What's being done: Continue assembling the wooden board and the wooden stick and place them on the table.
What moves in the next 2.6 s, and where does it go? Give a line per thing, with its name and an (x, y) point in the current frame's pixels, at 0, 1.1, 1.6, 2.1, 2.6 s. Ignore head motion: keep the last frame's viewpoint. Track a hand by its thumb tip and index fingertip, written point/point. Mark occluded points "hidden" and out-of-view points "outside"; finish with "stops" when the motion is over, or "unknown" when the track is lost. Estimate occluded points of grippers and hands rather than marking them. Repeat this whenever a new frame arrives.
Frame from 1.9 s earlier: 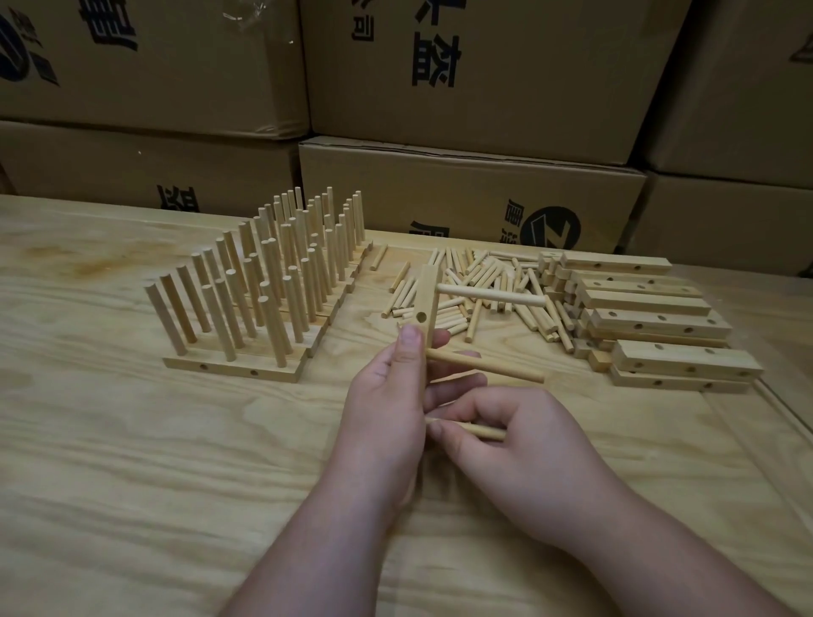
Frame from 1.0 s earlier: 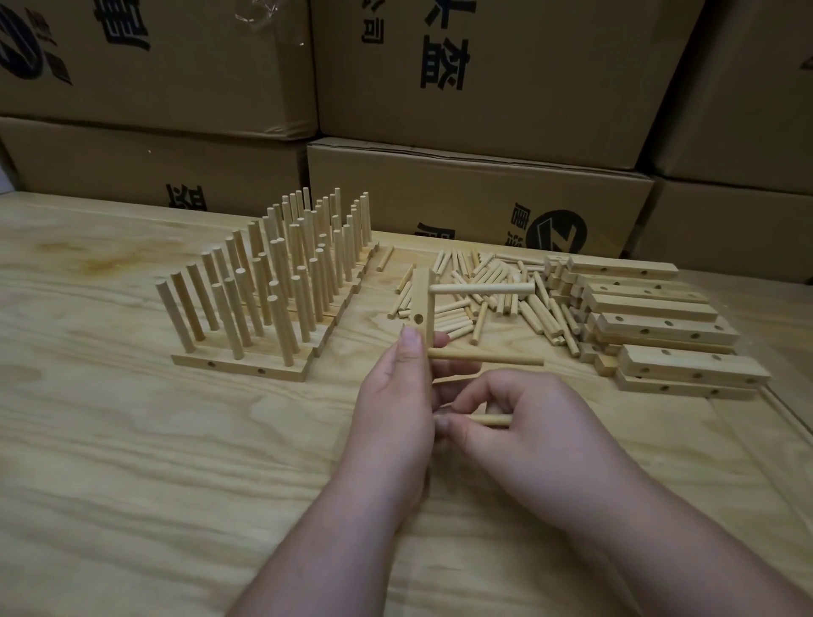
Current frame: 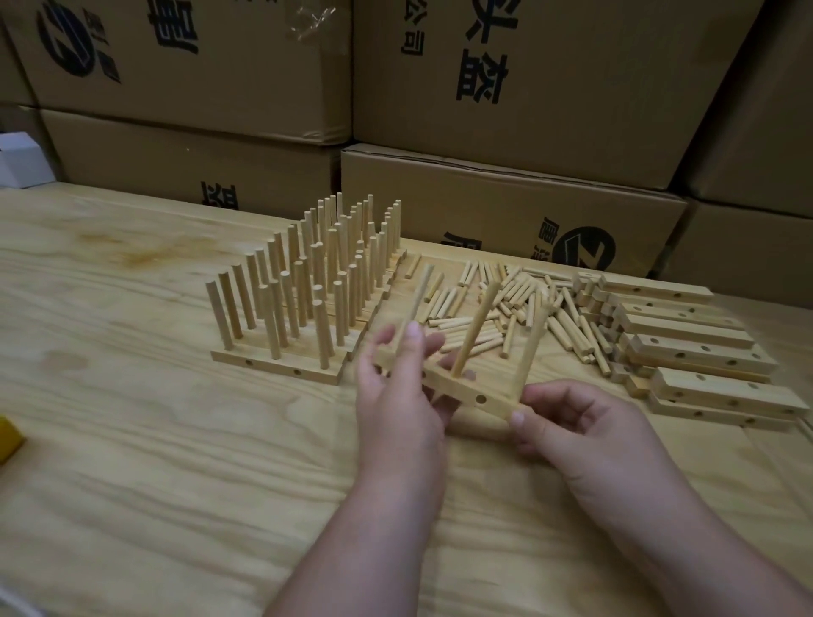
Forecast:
wooden bar with two pegs fitted: (447, 385) (536, 416) (490, 400) stops
wooden dowel: (528, 356) (630, 369) (537, 399) stops
left hand: (414, 324)/(408, 323) (472, 338)/(490, 331) (509, 343)/(425, 310) (481, 338)/(465, 327) (499, 349)/(444, 316)
right hand: (508, 420)/(513, 400) (613, 362)/(586, 409) (516, 396)/(515, 430) (515, 399)/(507, 430) (521, 399)/(510, 422)

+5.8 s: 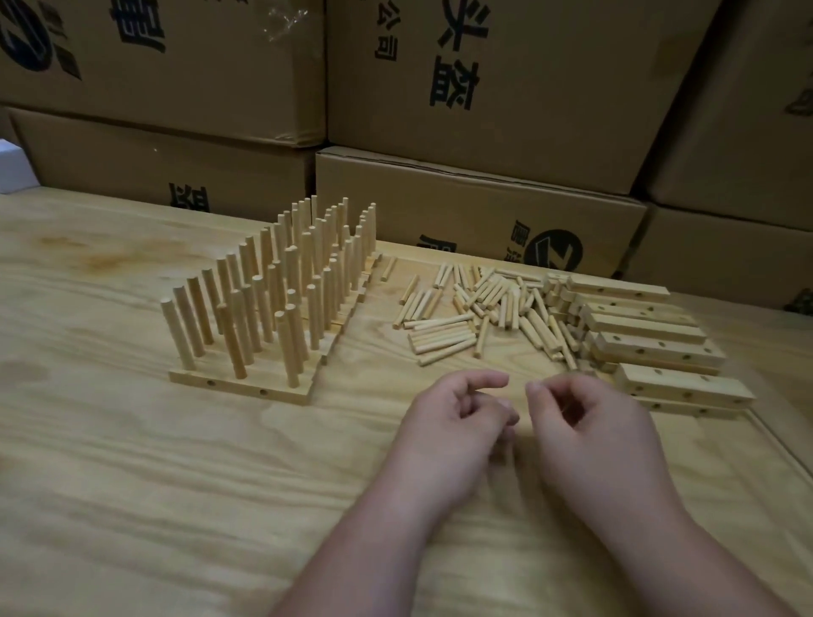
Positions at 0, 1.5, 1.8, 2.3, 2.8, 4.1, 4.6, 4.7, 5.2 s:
wooden bar with drilled holes: (685, 384) (608, 407) (573, 403) (473, 400) (423, 410) (425, 411) (431, 415) stops
wooden dowel: hidden hidden hidden hidden hidden (462, 371) (506, 440) (506, 442) (495, 410)
wooden dowel: hidden hidden hidden hidden hidden (460, 379) (498, 445) (498, 445) (498, 423)
wooden dowel: hidden hidden hidden hidden hidden (460, 385) (502, 451) (502, 451) (501, 437)
left hand: (502, 401)/(510, 380) (488, 393)/(494, 368) (484, 394)/(485, 362) (437, 349)/(449, 357) (386, 346)/(418, 344) (392, 347)/(421, 343) stops
right hand: (530, 388)/(532, 411) (570, 395)/(562, 377) (561, 403)/(556, 392) (524, 403)/(517, 411) (467, 369)/(462, 346) (455, 380)/(451, 352) (491, 450)/(492, 421) (485, 447)/(494, 429) (489, 423)/(496, 431)

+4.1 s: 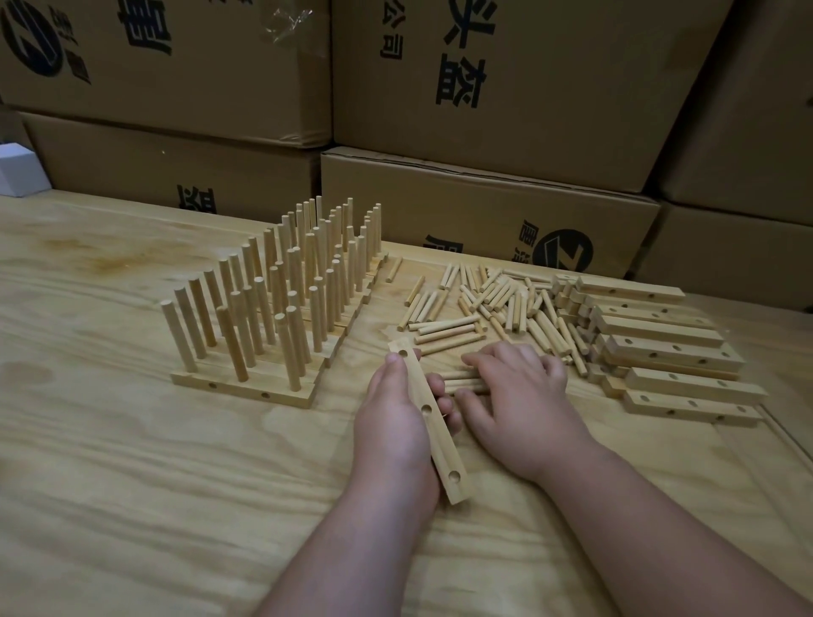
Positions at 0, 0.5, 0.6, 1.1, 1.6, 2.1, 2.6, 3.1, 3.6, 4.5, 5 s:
wooden bar with drilled holes: (428, 417) (429, 418) (430, 418) (431, 417) (432, 415) (437, 412) (453, 422) (459, 431) (462, 466) (463, 477) (461, 475)
wooden dowel: (467, 375) (512, 447) (512, 448) (501, 415) (506, 404) (531, 378) (528, 380) (533, 388) (543, 389) (532, 397) (519, 402)
wooden dowel: (465, 383) (504, 452) (504, 452) (504, 430) (508, 419) (536, 390) hidden hidden hidden hidden hidden
wooden dowel: (464, 391) (504, 460) (504, 459) (503, 445) (507, 436) (538, 425) (531, 446) stops
left hand: (395, 350)/(425, 346) (397, 349)/(427, 349) (398, 349)/(428, 348) (396, 350)/(427, 350) (414, 362)/(435, 352) (415, 348)/(440, 350) (441, 352)/(456, 363) (457, 348)/(480, 370) (477, 367)/(499, 389) (457, 354)/(492, 412) (444, 352)/(484, 410)
right hand: (460, 384)/(457, 355) (497, 457)/(498, 426) (490, 454)/(500, 435) (494, 429)/(501, 437) (502, 421)/(520, 441) (528, 394)/(517, 367) (530, 394)/(518, 373) (526, 396)/(527, 393) (524, 398)/(531, 390) (501, 393)/(504, 408) (494, 395)/(499, 400)

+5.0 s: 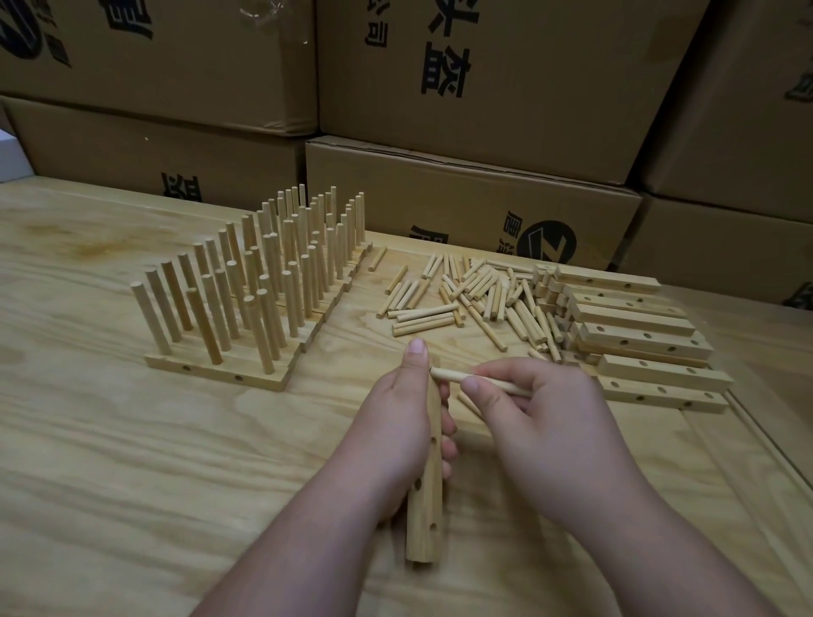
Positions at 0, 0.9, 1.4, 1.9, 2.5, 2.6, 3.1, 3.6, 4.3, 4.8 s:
wooden bar with drilled holes: (428, 455) (431, 457) (431, 461) (430, 461) (433, 464) (435, 464) (445, 393) (424, 377) (435, 386) (438, 389)
wooden dowel: (483, 383) (483, 380) (491, 380) (489, 380) (493, 383) (497, 384) (507, 322) (465, 292) (492, 307) (498, 313)
left hand: (414, 335)/(454, 393) (420, 340)/(462, 399) (432, 341)/(465, 400) (428, 340)/(467, 404) (435, 343)/(467, 404) (439, 343)/(467, 403) (431, 344)/(469, 383) (401, 332)/(444, 362) (424, 336)/(459, 355) (425, 337)/(460, 374)
right hand: (459, 377)/(463, 381) (459, 375)/(461, 392) (466, 373)/(466, 379) (464, 369)/(466, 384) (467, 381)/(470, 402) (471, 377)/(476, 396) (560, 313)/(566, 286) (505, 374)/(505, 386) (483, 381)/(479, 378) (483, 381)/(480, 391)

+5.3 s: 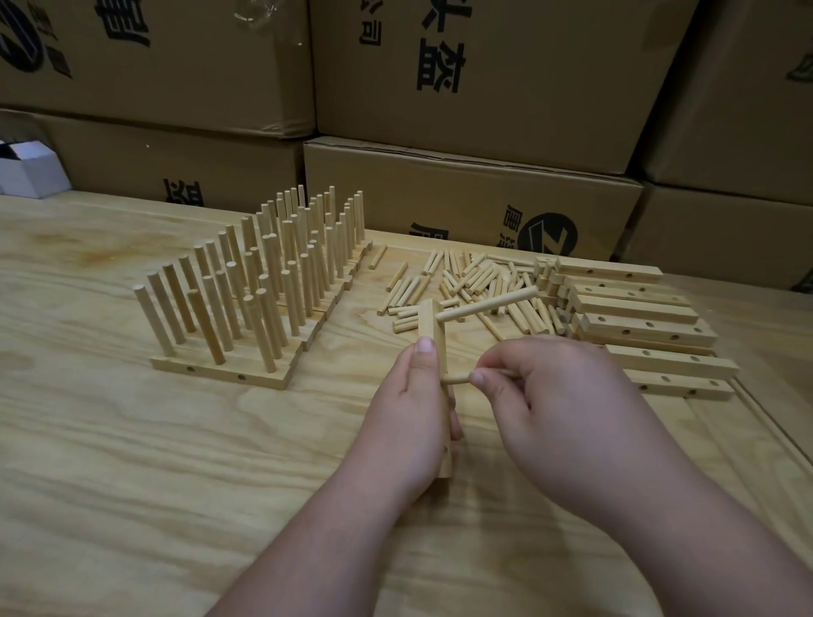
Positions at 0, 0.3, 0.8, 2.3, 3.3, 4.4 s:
wooden bar with drilled holes: (437, 385) (439, 388) (442, 392) (413, 374) (404, 365) (400, 358)
wooden dowel: (488, 304) (491, 308) (496, 313) (450, 289) (439, 282) (451, 285)
wooden dowel: (489, 377) (494, 380) (497, 383) (473, 345) (457, 336) (459, 350)
wooden dowel: hidden hidden hidden (542, 379) (481, 401) (459, 419)
left hand: (419, 334)/(458, 377) (423, 335)/(458, 385) (424, 338)/(460, 392) (397, 332)/(430, 356) (388, 322)/(425, 340) (382, 316)/(436, 331)
right hand: (472, 369)/(472, 381) (478, 369)/(475, 382) (479, 372)/(478, 394) (570, 389)/(570, 397) (498, 403)/(490, 387) (421, 421)/(422, 435)

